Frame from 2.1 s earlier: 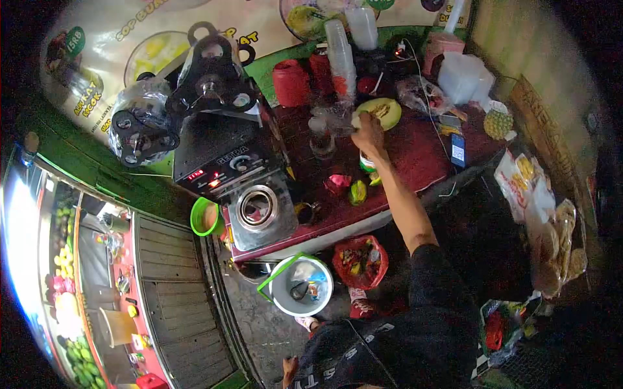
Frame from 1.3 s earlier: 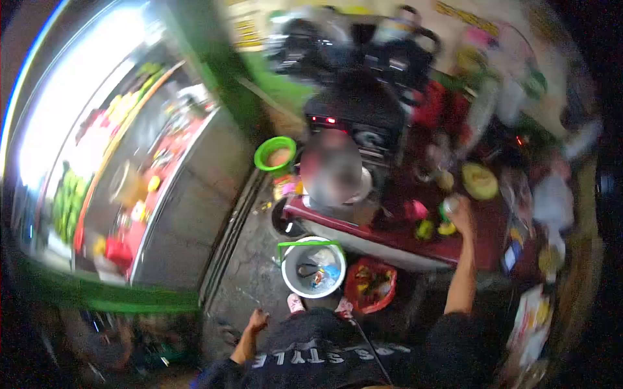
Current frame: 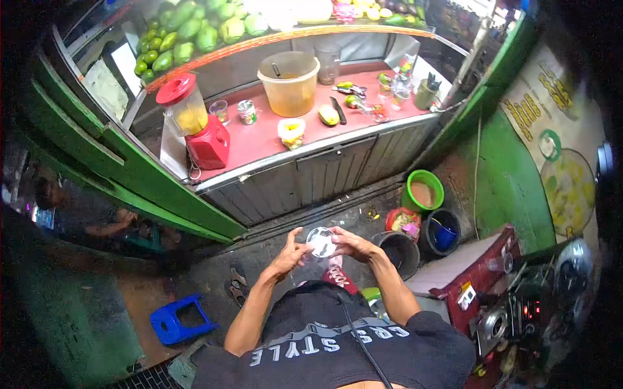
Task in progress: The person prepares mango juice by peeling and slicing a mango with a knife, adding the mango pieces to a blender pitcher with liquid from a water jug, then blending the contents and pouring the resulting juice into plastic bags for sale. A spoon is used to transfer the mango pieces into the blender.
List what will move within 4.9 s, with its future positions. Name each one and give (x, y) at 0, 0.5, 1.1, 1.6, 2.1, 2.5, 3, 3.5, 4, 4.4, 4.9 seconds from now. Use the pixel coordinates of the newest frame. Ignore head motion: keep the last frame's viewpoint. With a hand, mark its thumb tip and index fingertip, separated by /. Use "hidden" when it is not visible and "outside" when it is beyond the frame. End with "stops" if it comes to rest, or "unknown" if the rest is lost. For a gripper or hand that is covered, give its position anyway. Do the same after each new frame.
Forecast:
green and white milk can: (322, 242) (313, 118) (290, 106) (282, 107) (281, 104) (286, 104) (282, 102) (282, 102) (283, 98) (284, 104) (284, 105)
left hand: (312, 245)/(300, 229) (295, 138)/(286, 131) (292, 149)/(286, 145) (259, 262)/(256, 265) (256, 271)/(255, 274) (250, 254)/(249, 254) (254, 252)/(254, 255) (240, 164)/(242, 166) (218, 128)/(230, 137) (218, 128)/(230, 132) (218, 128)/(230, 131)
right hand: (334, 235)/(326, 233) (315, 122)/(324, 111) (295, 122)/(295, 100) (288, 121)/(286, 100) (285, 120)/(286, 99) (288, 120)/(289, 98) (286, 116)/(285, 96) (285, 119)/(286, 96) (284, 115)/(288, 94) (286, 119)/(287, 99) (286, 121)/(286, 100)

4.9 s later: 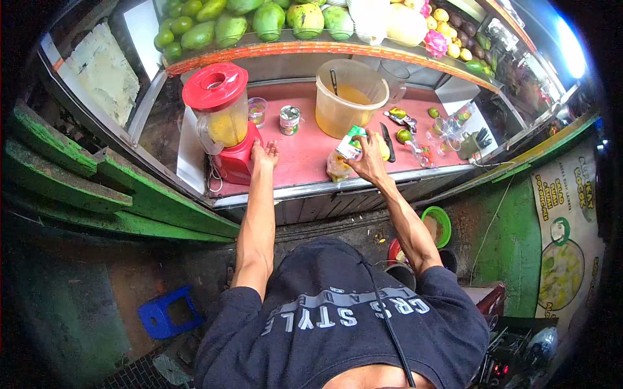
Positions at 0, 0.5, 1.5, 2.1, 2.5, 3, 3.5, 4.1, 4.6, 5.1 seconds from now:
green and white milk can: (351, 142) (351, 144) (366, 138) (290, 153) stops
red blender lid: (214, 86) (214, 86) (214, 86) (214, 86) (213, 86) (211, 87) (292, 104) (291, 123) stops
clear blender pitcher: (224, 123) (224, 123) (224, 123) (224, 123) (224, 123) (224, 123) (224, 123) (219, 102) (326, 100) (389, 148)
left hand: (253, 136)/(266, 142) (253, 136)/(266, 141) (253, 136)/(264, 143) (254, 139)/(266, 143) (255, 144)/(266, 144) (254, 209)/(263, 208) (248, 218)/(240, 210) (242, 154)/(215, 147) (290, 155)/(277, 149) (341, 166)/(343, 156)
right hand: (348, 162)/(355, 137) (347, 162)/(357, 138) (381, 138)/(372, 140) (296, 147)/(299, 154) (227, 106)/(219, 74) (223, 104)/(207, 82) (289, 118)/(294, 101) (211, 121)/(211, 128) (361, 91)/(369, 98) (381, 143)/(389, 136)

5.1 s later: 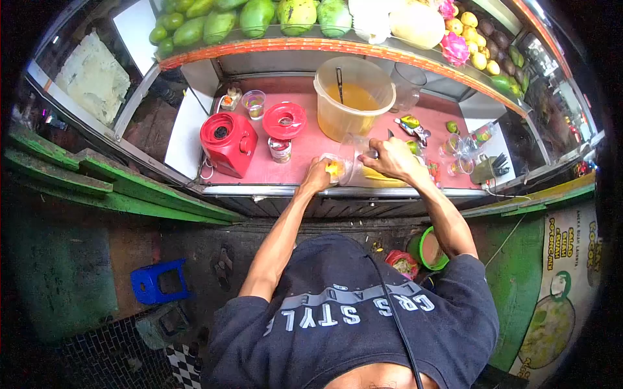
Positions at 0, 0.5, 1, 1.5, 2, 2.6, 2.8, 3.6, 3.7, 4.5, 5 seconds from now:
clear blender pitcher: (375, 163) (372, 157) (351, 139) (348, 139) (367, 172) (366, 152) (363, 157) stops
clear plastic bag of fruit and juice: (333, 170) (330, 168) (327, 179) (324, 177) (327, 171) (326, 166) (328, 175) (338, 351) (341, 352) (340, 347) (338, 346)
left hand: (327, 173)/(332, 162) (322, 176)/(330, 160) (333, 172)/(332, 161) (326, 172)/(325, 162) (319, 166)/(312, 158) (313, 164)/(320, 157) (317, 180)/(323, 167) (332, 351)/(343, 348) (333, 352)/(345, 350) (333, 348)/(343, 345) (330, 349)/(340, 344)
right hand: (363, 158)/(376, 151) (344, 160)/(355, 150) (312, 165)/(315, 159) (309, 171)/(311, 160) (369, 161)/(379, 158) (382, 176)/(392, 177) (382, 227)/(388, 225) (328, 335)/(329, 335) (325, 327)/(324, 326) (320, 326)/(319, 327) (338, 329)/(338, 330)

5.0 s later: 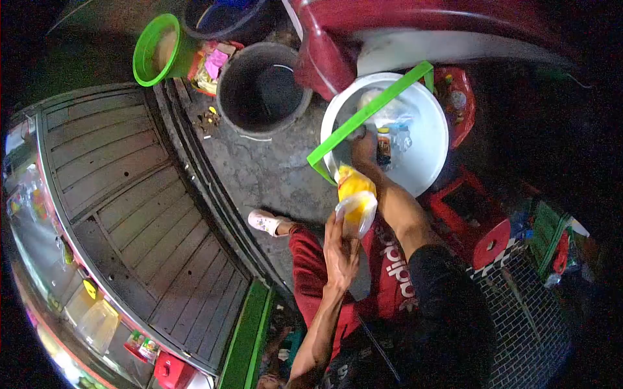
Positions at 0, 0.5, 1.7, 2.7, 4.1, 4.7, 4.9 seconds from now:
clear plastic bag of fruit and juice: (356, 200) (360, 199) (357, 215) (218, 329) (132, 374) (135, 387) (135, 377)
dark ice scoop: (354, 131) (365, 132) (408, 222) hidden hidden hidden hidden
left hand: (354, 239)/(340, 213) (363, 230)/(348, 200) (362, 237)/(341, 207) (228, 332)/(203, 317) (133, 371)/(126, 369) outside (122, 388)/(121, 384)
right hand: (356, 135)/(358, 134) (373, 134)/(378, 123) (440, 218)/(439, 201) (212, 333)/(204, 325) (124, 375)/(121, 373) (136, 382)/(124, 374) (125, 361)/(135, 358)

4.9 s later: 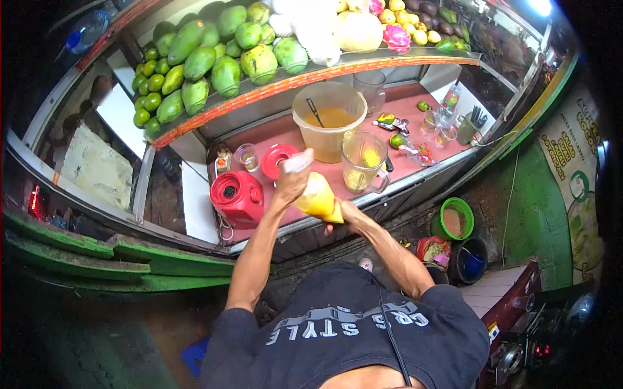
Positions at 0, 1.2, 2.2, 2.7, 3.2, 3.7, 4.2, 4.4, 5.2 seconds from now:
clear plastic bag of fruit and juice: (315, 196) (326, 217) (322, 203) (318, 202) (323, 203) (335, 193) stops
thin white plastic carrier bag: hidden hidden hidden hidden hidden outside outside outside (464, 92)
left hand: (308, 161)/(311, 161) (282, 188)/(284, 187) (321, 183)/(318, 179) (321, 185)/(317, 184) (320, 179)/(317, 174) (331, 173)/(327, 168) (325, 175)/(320, 168) (326, 176)/(320, 169) (428, 120)/(419, 108)
right hand: (333, 190)/(326, 202) (299, 196)/(290, 191) (320, 185)/(323, 171) (324, 183)/(320, 175) (321, 183)/(321, 175) (410, 19)/(413, 17) outside outside (429, 42)/(413, 42)

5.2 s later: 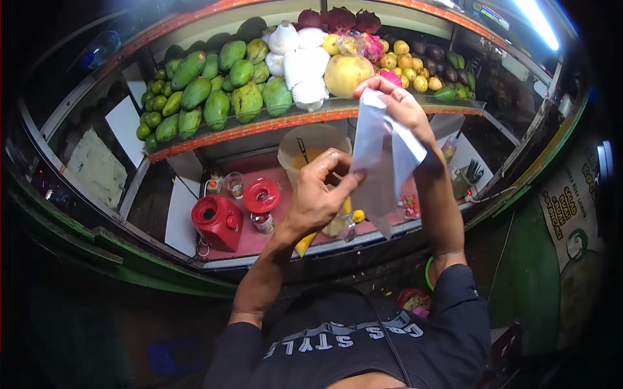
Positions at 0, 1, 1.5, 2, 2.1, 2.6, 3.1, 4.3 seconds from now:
clear plastic bag of fruit and juice: (308, 240) (308, 240) (308, 240) (308, 240) (308, 240) (299, 231) (291, 233) (271, 285)
thin white plastic carrier bag: (383, 156) (248, 214) (267, 228) (276, 251) (277, 243) (272, 260) (273, 257) (255, 282)
left hand: (364, 182)/(358, 167) (245, 229)/(249, 223) (271, 239)/(260, 226) (263, 250)/(259, 248) (252, 252)/(245, 249) (258, 263)/(258, 257) (264, 260)/(262, 256) (254, 270)/(256, 274)
right hand: (372, 95)/(356, 96) (280, 223)/(278, 226) (275, 232)/(276, 233) (292, 239)/(293, 239) (305, 234)/(307, 231) (288, 226)/(306, 209) (288, 226)/(299, 216) (272, 285)/(270, 278)

